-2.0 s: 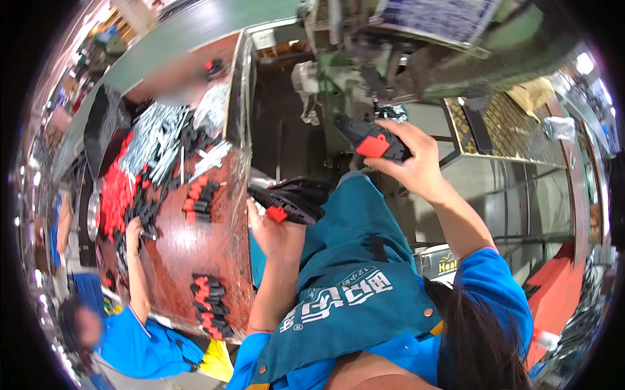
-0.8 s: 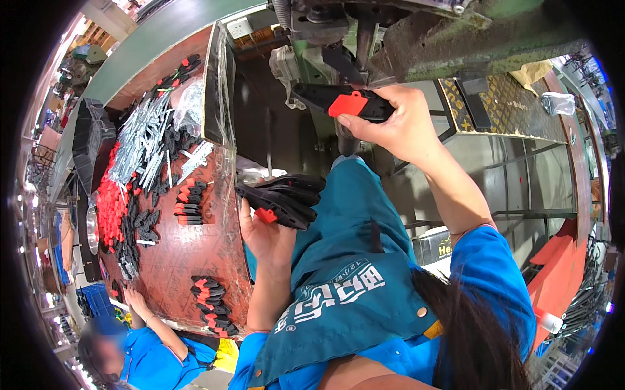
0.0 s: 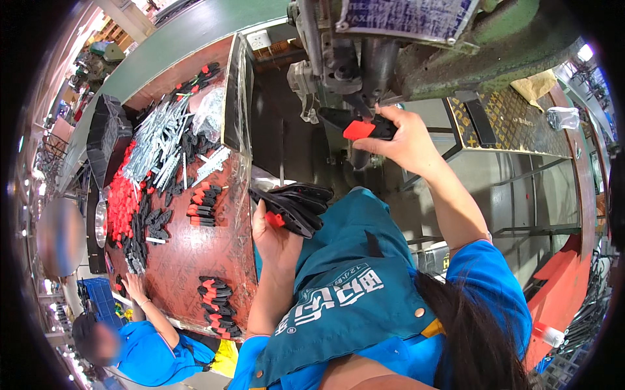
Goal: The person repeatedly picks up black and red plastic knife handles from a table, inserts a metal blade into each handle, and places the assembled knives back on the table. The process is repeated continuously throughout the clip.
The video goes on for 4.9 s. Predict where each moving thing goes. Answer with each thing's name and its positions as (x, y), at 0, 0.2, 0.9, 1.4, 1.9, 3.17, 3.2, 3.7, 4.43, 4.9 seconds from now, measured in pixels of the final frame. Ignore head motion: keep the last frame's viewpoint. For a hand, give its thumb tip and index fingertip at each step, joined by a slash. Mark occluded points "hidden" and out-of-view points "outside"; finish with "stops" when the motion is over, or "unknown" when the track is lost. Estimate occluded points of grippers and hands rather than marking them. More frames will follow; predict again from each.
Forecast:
first stack of black and red handles: (293, 207) (297, 209) (278, 206) (282, 210) (277, 222) (311, 216) (311, 216) (313, 215) (282, 210) (200, 268)
black handle with red slider: (358, 126) (360, 112) hidden hidden hidden hidden hidden hidden hidden hidden
black handle with red slider: hidden hidden hidden hidden (296, 195) (350, 122) (349, 121) (333, 193) hidden hidden
left hand: (258, 202)/(273, 188) (264, 196)/(287, 181) (267, 199)/(289, 181) (271, 198)/(290, 189) (257, 205)/(278, 189) (262, 200)/(281, 186) (260, 200)/(279, 186) (276, 193)/(308, 169) (261, 198)/(277, 190) (200, 253)/(178, 263)
right hand: (360, 145)/(367, 120) (358, 137)/(369, 105) (311, 238)/(291, 189) (303, 221)/(286, 184) (303, 212)/(304, 178) (352, 144)/(366, 115) (351, 143)/(365, 114) (349, 231)/(335, 174) (316, 227)/(309, 178) (333, 192)/(329, 169)

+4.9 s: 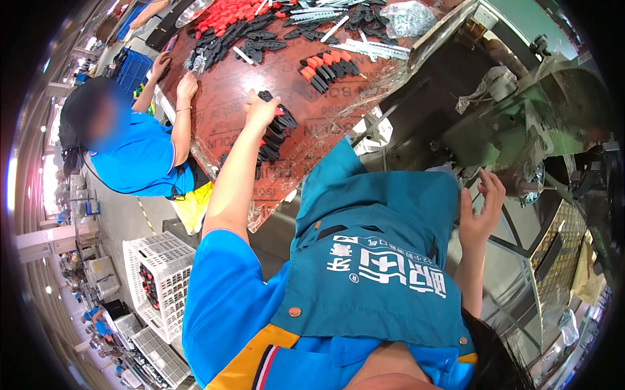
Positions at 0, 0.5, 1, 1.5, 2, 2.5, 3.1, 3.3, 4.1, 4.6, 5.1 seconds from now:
first stack of black and red handles: (276, 113) (285, 125) (306, 110) stops
second stack of black and red handles: (324, 70) (324, 70) (324, 70) (324, 70) (350, 90) (423, 188) (415, 165) (413, 165) (411, 162) (411, 167) (423, 171)
black handle with red slider: hidden hidden hidden hidden hidden hidden hidden hidden (537, 193) (533, 179) (538, 177)
left hand: (279, 100)/(248, 89) (282, 104)/(265, 90) (300, 77)/(318, 53) (307, 75)/(331, 55) (332, 82)/(350, 72) (407, 172)/(444, 172) (411, 141)/(421, 147) (410, 139)/(420, 148) (394, 153)/(415, 143) (394, 154)/(415, 146) (412, 150)/(435, 156)
right hand: (465, 188)/(480, 171) (469, 187)/(482, 171) (461, 189)/(472, 174) (461, 197)/(471, 182) (440, 184)/(449, 163) (445, 200)/(421, 162) (428, 199)/(460, 156) (411, 197)/(447, 163) (526, 200)/(550, 201) (519, 192)/(543, 180) (526, 190)/(546, 183)

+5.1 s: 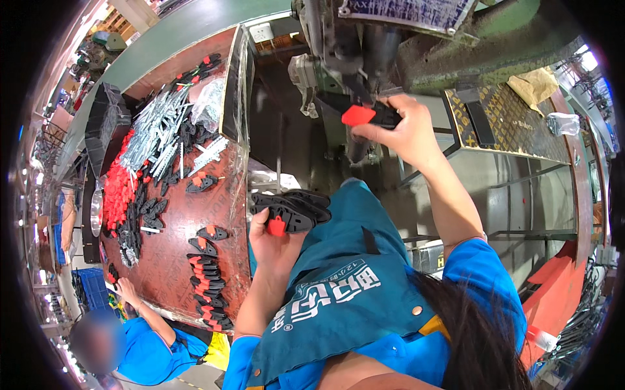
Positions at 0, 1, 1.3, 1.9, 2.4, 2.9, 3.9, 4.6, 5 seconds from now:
second stack of black and red handles: (291, 210) (292, 183) (313, 192) (308, 196) (309, 190) (309, 184) (301, 189) (297, 192) (314, 191)
black handle with red slider: hidden (309, 195) (368, 119) (358, 119) (358, 111) hidden hidden hidden hidden
black handle with red slider: hidden hidden hidden hidden hidden hidden (357, 106) (362, 118) (339, 163)
left hand: (263, 211)/(283, 195) (263, 195)/(303, 173) (264, 190)/(298, 177) (273, 193)/(286, 179) (271, 177)/(291, 160) (280, 180)/(307, 165) (261, 191)/(280, 173) (265, 193)/(280, 173) (265, 183)/(291, 162)
right hand: (359, 135)/(374, 104) (319, 206)/(318, 172) (368, 135)/(380, 106) (355, 143)/(372, 104) (356, 131)/(375, 102) (325, 224)/(316, 168) (359, 126)/(371, 104) (366, 136)/(379, 106) (354, 183)/(358, 149)

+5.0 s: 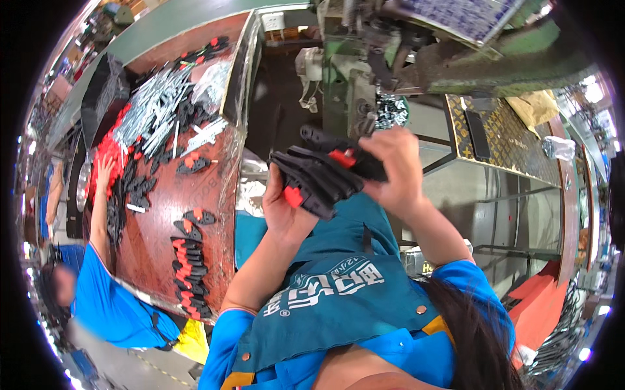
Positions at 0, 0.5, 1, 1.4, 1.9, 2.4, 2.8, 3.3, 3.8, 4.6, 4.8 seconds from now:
second stack of black and red handles: (312, 180) (296, 175) (299, 178) (300, 182) (299, 185) (306, 189) (315, 189) (294, 178) (306, 182) (302, 184) (296, 184)
black handle with red slider: hidden hidden (356, 141) (366, 108) (363, 113) (367, 102) hidden hidden hidden hidden hidden
black handle with red slider: hidden hidden hidden hidden hidden hidden hidden hidden (363, 129) (366, 116) (365, 115)
left hand: (264, 166)/(294, 148) (271, 172)/(297, 157) (247, 176)/(281, 155) (251, 173)/(286, 158) (265, 173)/(283, 163) (266, 175)/(290, 161) (275, 173)/(300, 161) (260, 182)/(294, 166) (261, 177)/(288, 160) (264, 179)/(284, 164) (257, 179)/(276, 163)
right hand: (354, 176)/(363, 142) (310, 207)/(312, 164) (356, 156)/(372, 127) (363, 130)/(374, 104) (362, 132)/(380, 102) (367, 126)/(389, 94) (346, 220)/(330, 165) (304, 203)/(307, 166) (364, 144)/(381, 118) (365, 136)/(385, 104) (366, 134)/(384, 107)

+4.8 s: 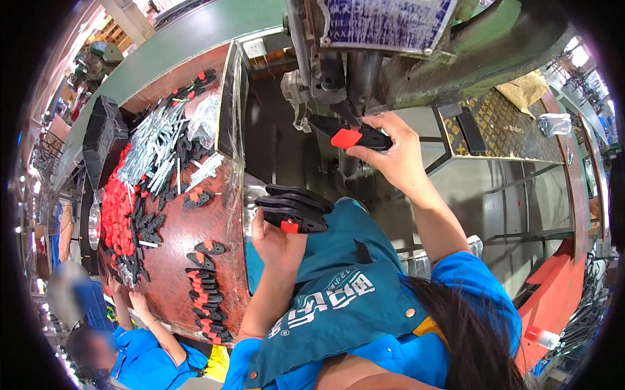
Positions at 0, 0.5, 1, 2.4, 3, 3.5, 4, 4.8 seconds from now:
second stack of black and red handles: (294, 209) (299, 210) (265, 221) (210, 244) stops
black handle with red slider: (198, 200) (198, 200) (198, 200) (205, 198) (262, 211) (299, 204) (349, 174) (349, 138)
black handle with red slider: (197, 196) (197, 196) (197, 196) (209, 194) (272, 206) (295, 211) (317, 207) (304, 213)
left hand: (256, 209)/(272, 192) (268, 203)/(283, 187) (231, 217)/(247, 210) (198, 207)/(198, 183) (246, 213)/(246, 204) (279, 209)/(293, 187) (297, 201)/(310, 192) (286, 205)/(301, 192)
right hand: (352, 153)/(365, 123) (355, 149)/(376, 115) (330, 230)/(306, 197) (336, 200)/(329, 180) (289, 230)/(280, 183) (307, 227)/(304, 186) (343, 189)/(352, 154) (345, 157)/(357, 122)

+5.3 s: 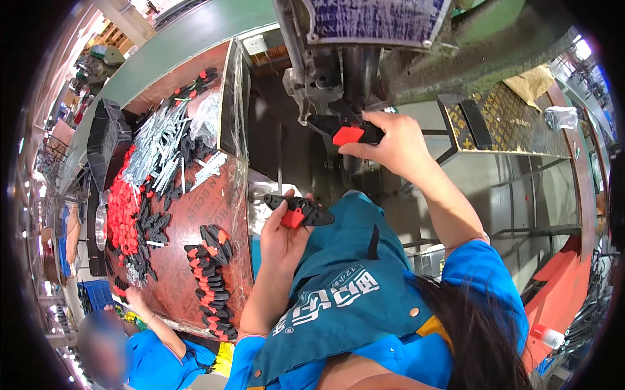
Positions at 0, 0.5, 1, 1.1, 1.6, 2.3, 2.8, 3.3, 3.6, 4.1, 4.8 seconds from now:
black handle with red slider: (348, 132) (318, 185) (311, 194) (310, 196) (304, 203) (304, 206) (288, 211) (303, 221) (262, 232) (222, 234) (211, 245)
black handle with red slider: (299, 211) (319, 205) (307, 203) (306, 204) (351, 150) (350, 132) (346, 119) (309, 216) (263, 226) (222, 228) (216, 240)
left hand: (280, 203)/(293, 192) (287, 195)/(304, 178) (293, 200)/(293, 185) (292, 202)/(294, 188) (275, 204)/(289, 192) (284, 206)/(296, 195) (268, 211)/(284, 201) (283, 211)/(289, 191) (265, 237)/(257, 218) (244, 273)/(241, 265) (232, 265)/(229, 261)
right hand: (345, 152)/(361, 125) (333, 213)/(337, 168) (319, 224)/(316, 182) (319, 225)/(316, 182) (353, 164)/(361, 137) (350, 157)/(360, 118) (346, 146)/(365, 117) (327, 255)/(316, 209) (284, 232)/(277, 221) (231, 230)/(228, 223) (228, 158)/(229, 155)

